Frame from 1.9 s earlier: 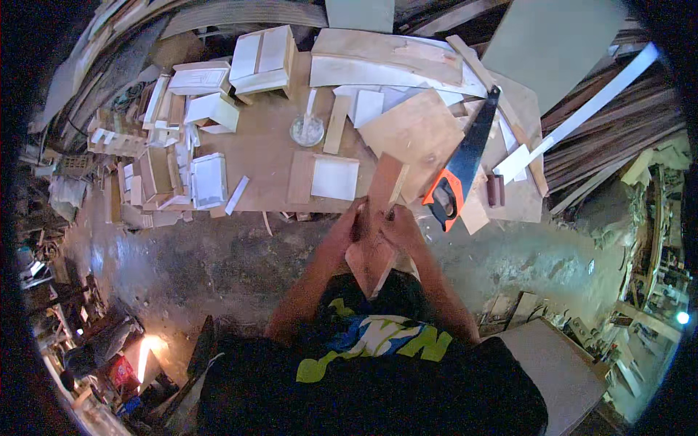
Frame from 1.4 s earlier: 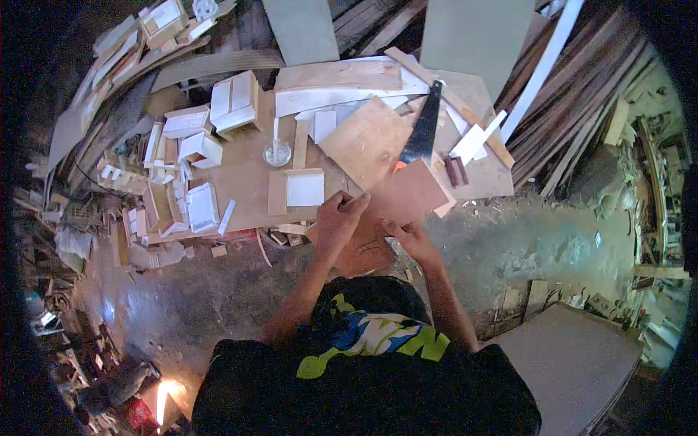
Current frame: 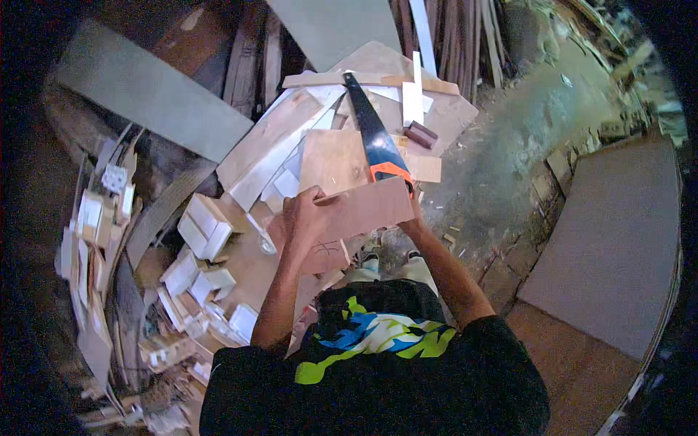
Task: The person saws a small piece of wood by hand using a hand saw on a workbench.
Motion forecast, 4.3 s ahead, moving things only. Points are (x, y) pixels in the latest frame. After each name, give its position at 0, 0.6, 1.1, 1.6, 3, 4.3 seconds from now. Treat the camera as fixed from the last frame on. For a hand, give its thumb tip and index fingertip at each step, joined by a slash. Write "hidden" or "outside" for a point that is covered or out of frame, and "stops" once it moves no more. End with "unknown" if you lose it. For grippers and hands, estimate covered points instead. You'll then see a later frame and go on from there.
reddish-brown notched plywood piece: (341, 218) (377, 193) (410, 212) (413, 225) (405, 226) (399, 230)
hand saw with orange handle: (376, 140) (443, 163) (494, 262) (469, 258) (448, 264) (468, 249)
left hand: (342, 201)/(323, 205) (389, 177)/(369, 172) (428, 208)/(416, 196) (430, 219)/(417, 212) (427, 225)/(415, 215) (416, 228)/(413, 212)
right hand: (385, 202)/(387, 185) (429, 228)/(435, 220) (467, 269)/(459, 278) (446, 256)/(440, 266) (432, 261)/(427, 267) (425, 269)/(419, 277)

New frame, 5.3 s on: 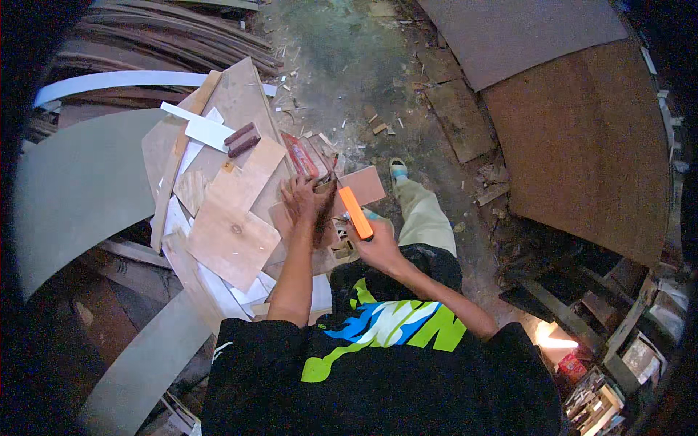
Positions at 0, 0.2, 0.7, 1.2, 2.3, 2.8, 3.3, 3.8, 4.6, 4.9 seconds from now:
reddish-brown notched plywood piece: (328, 203) (329, 202) (329, 201) (330, 201) (330, 203) (329, 203) (329, 203) (330, 204) (286, 272) (329, 312)
hand saw with orange handle: (347, 198) (345, 200) (346, 196) (347, 200) (356, 205) (351, 203) (350, 217) (410, 207) (237, 145) (224, 198)
left hand: (335, 186)/(318, 180) (334, 186)/(318, 180) (334, 185)/(316, 177) (334, 184)/(316, 178) (334, 188)/(317, 180) (335, 185)/(317, 180) (333, 186)/(314, 182) (334, 186)/(315, 186) (264, 283)/(272, 291) (314, 330)/(330, 327)
right hand: (349, 227)/(354, 228) (346, 228)/(351, 229) (346, 224)/(353, 229) (347, 227)/(352, 228) (356, 238)/(362, 247) (351, 231)/(356, 237) (349, 250)/(356, 255) (405, 233)/(410, 245) (317, 174)/(299, 162) (295, 194)/(280, 192)

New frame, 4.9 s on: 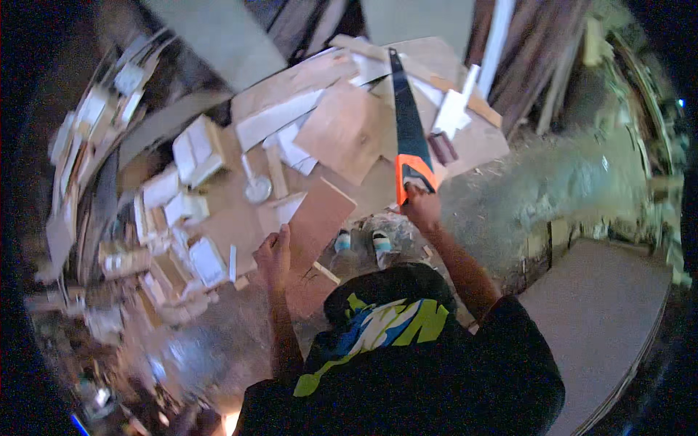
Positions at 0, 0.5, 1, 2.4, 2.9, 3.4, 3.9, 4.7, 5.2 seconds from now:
reddish-brown notched plywood piece: (305, 242) (325, 261) (333, 243) (348, 237) stops
hand saw with orange handle: (410, 140) (390, 139) stops
left hand: (286, 229)/(286, 242) (304, 259)/(304, 263) (312, 235)/(313, 245) (332, 237)/(336, 238) (329, 239)/(334, 237) (332, 236)/(337, 238) (333, 240)/(334, 239) (335, 243)/(328, 233) (331, 238)/(333, 237)
right hand: (406, 202)/(409, 189) (384, 194)/(383, 174) (349, 225)/(350, 216) (363, 230)/(356, 226) stops

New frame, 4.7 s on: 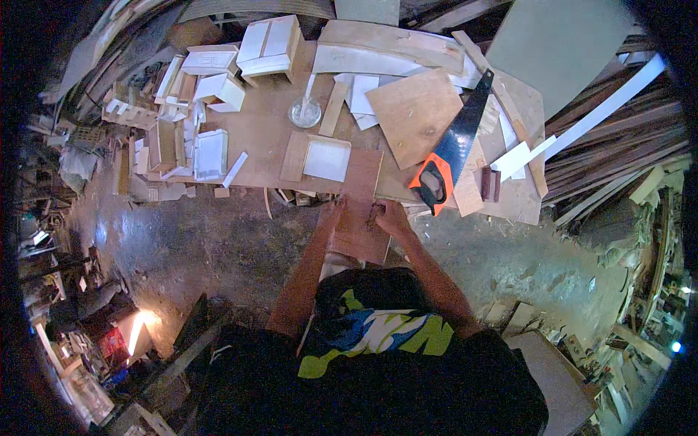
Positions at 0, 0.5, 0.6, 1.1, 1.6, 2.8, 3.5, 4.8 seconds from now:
left hand: (340, 206)/(340, 194) (342, 200)/(344, 200) (343, 200)/(344, 200) (345, 203)/(344, 199) (344, 197)/(347, 203) (341, 201)/(346, 200) (342, 202)/(346, 203) (340, 200)/(348, 208)

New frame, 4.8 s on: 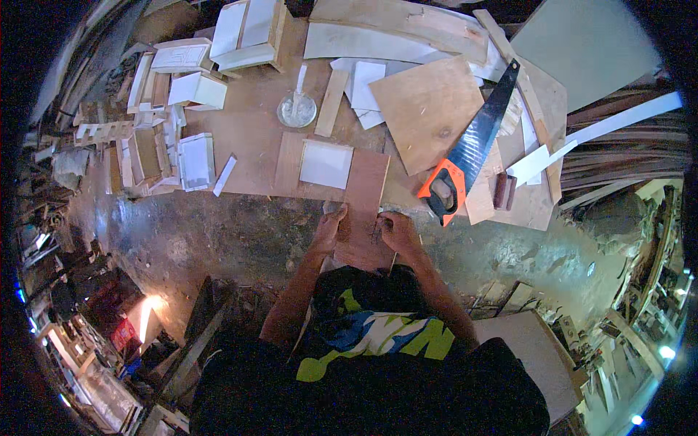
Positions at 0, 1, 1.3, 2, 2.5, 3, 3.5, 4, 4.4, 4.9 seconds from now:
reddish-brown notched plywood piece: (364, 213) (364, 213) (364, 214) (376, 217) (385, 227) (397, 240) (371, 245) (330, 234) (282, 153) (439, 191)
hand saw with orange handle: (468, 152) (468, 152) (468, 152) (468, 152) (468, 152) (468, 152) (468, 152) (474, 145) (477, 155) (483, 279)
left hand: (342, 205)/(350, 212) (341, 206)/(347, 206) (345, 209)/(351, 210) (362, 207)/(352, 209) (371, 204)/(358, 214) (400, 215)/(381, 207) (388, 227)/(368, 216) (321, 208)/(308, 201) (273, 116)/(265, 117) (467, 189)/(462, 171)
right hand: (381, 220)/(382, 215) (380, 219)/(381, 213) (380, 220)/(382, 213) (391, 234)/(393, 225) (400, 246)/(403, 232) (419, 263)/(418, 251) (457, 239)/(448, 253) (429, 201)/(438, 186) (433, 198)/(440, 192) (452, 279)/(451, 279)

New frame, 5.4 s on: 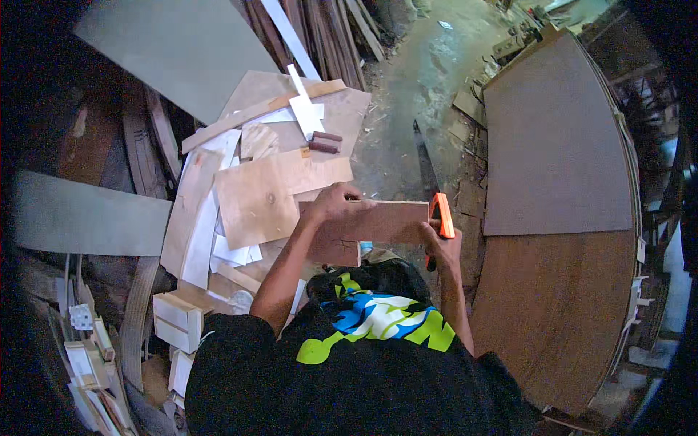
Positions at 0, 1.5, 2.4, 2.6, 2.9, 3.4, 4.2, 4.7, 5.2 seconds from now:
reddish-brown notched plywood piece: (360, 226) (429, 235) (413, 239) (412, 235) (410, 223) (394, 224) (379, 250) (349, 289) (324, 289)
hand saw with orange handle: (433, 194) (459, 214) (443, 217) (448, 217) (460, 206) (441, 194) (440, 230) (434, 243) (410, 237)
large light plywood piece with narrow extension: (265, 196) (261, 157) (207, 194) (213, 201) (214, 200) (210, 211) stops
left hand: (370, 207)/(361, 205) (261, 158)/(248, 103) (223, 188)/(220, 142) (232, 193)/(228, 149) (244, 187)/(234, 147) (385, 199)/(386, 183) (382, 233)/(366, 232) (331, 279)/(327, 288) (303, 294)/(307, 300)
right hand: (424, 224)/(427, 225) (446, 231)/(452, 237) (431, 234)/(438, 239) (435, 234)/(440, 239) (449, 233)/(453, 236) (453, 220)/(458, 225) (433, 219)/(435, 223) (425, 248)/(425, 246) (415, 244)/(421, 240)

